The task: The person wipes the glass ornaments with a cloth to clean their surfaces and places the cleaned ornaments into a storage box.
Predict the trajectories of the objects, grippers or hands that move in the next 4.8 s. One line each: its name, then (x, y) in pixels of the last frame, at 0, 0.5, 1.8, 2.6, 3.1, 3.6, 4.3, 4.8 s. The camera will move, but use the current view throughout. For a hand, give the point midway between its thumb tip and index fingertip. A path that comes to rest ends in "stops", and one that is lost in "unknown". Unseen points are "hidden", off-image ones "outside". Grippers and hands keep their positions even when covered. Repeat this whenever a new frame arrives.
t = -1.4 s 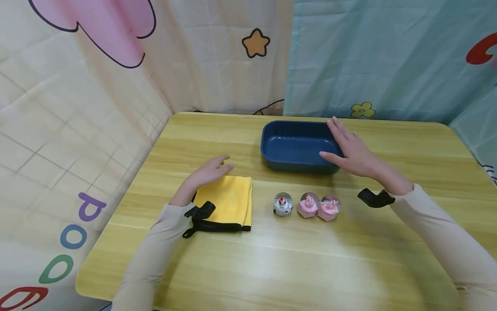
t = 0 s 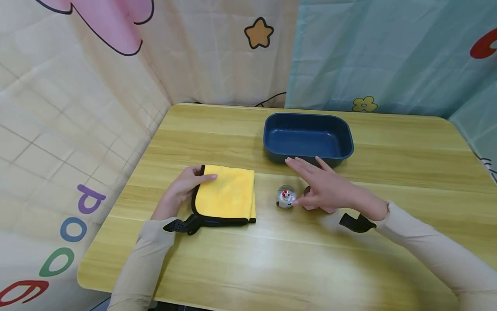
yellow cloth with black trim: (224, 195) (223, 197) (242, 188) (256, 180) (272, 176) (280, 176) (282, 181) (276, 186)
snow globe with white base and red figure: (286, 197) (286, 197) (287, 181) (285, 184) (290, 184) (292, 187) (291, 187) (285, 192)
left hand: (214, 175) (218, 179) (226, 162) (237, 160) (258, 172) (269, 187) (271, 204) (263, 182)
right hand: (288, 182) (279, 194) (281, 186) (276, 186) (278, 191) (289, 185) (293, 189) (293, 192)

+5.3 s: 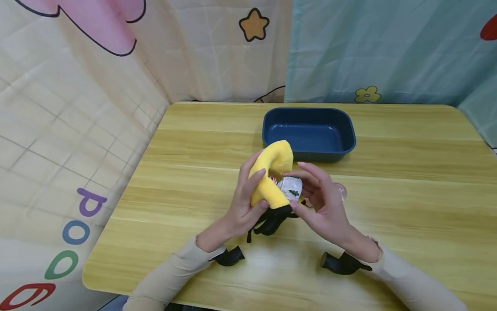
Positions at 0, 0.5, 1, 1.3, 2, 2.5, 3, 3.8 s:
yellow cloth with black trim: (271, 184) (273, 186) (274, 190) (273, 192) (277, 192) (281, 184) (282, 176) (283, 175)
snow globe with white base and red figure: (285, 186) (286, 181) (286, 184) (286, 187) (289, 183) (292, 179) (297, 174) (297, 175)
left hand: (266, 187) (270, 181) (268, 181) (269, 181) (265, 175) (273, 177) (279, 176) (285, 180)
right hand: (293, 183) (291, 184) (290, 191) (290, 198) (291, 197) (297, 195) (303, 185) (301, 174)

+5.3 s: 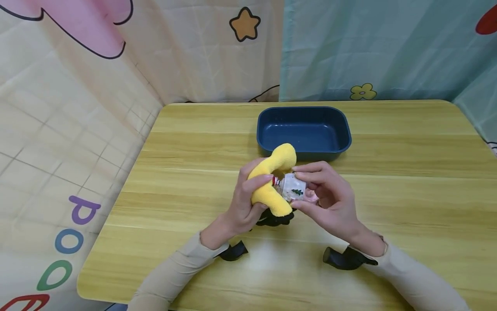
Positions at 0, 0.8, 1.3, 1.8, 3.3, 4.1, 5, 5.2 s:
yellow cloth with black trim: (271, 184) (274, 191) (273, 190) (271, 186) (273, 183) (272, 186) (270, 194) (270, 196)
left hand: (269, 191) (272, 186) (271, 187) (270, 189) (276, 192) (271, 191) (267, 184) (267, 181)
right hand: (294, 193) (293, 197) (290, 200) (291, 193) (291, 178) (290, 186) (283, 201) (284, 199)

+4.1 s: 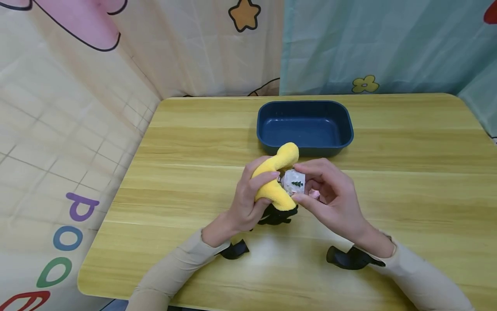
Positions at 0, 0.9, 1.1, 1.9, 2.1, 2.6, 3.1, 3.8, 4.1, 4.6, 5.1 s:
yellow cloth with black trim: (274, 183) (272, 191) (272, 193) (274, 192) (274, 192) (272, 193) (274, 191) (274, 191) (272, 191) (269, 192) (270, 195)
left hand: (274, 188) (269, 181) (269, 178) (271, 172) (270, 174) (269, 181) (272, 189) (275, 188) (271, 185) (266, 187) (266, 182)
right hand: (293, 184) (286, 199) (287, 197) (287, 194) (287, 195) (289, 194) (293, 184) (294, 181) (291, 182) (288, 195) (285, 200)

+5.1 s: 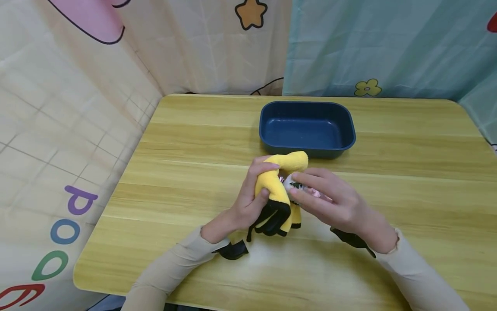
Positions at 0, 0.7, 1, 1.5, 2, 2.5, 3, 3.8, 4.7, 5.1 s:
yellow cloth with black trim: (276, 192) (277, 190) (278, 188) (278, 187) (277, 185) (277, 182) (279, 182) (278, 182) (278, 189) (277, 190)
left hand: (272, 178) (273, 169) (273, 171) (274, 176) (273, 180) (278, 185) (281, 192) (279, 189) (272, 172) (265, 167)
right hand: (292, 196) (292, 190) (291, 192) (295, 193) (295, 188) (296, 180) (297, 176) (296, 179) (292, 191) (289, 181)

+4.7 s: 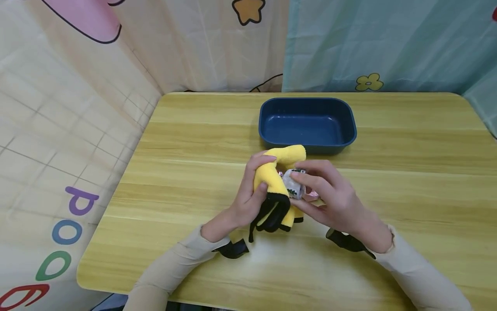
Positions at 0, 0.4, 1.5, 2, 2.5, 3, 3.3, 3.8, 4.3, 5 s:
snow globe with white base and red figure: (291, 183) (292, 180) (303, 179) (301, 183) (298, 177) (290, 173) (292, 176) stops
left hand: (269, 171) (263, 166) (271, 177) (288, 187) (276, 174) (271, 176) (274, 184) (278, 195) (279, 191) (272, 187)
right hand: (290, 190) (287, 180) (293, 180) (300, 178) (292, 179) (296, 174) (297, 174) (297, 171) (298, 171) (297, 178)

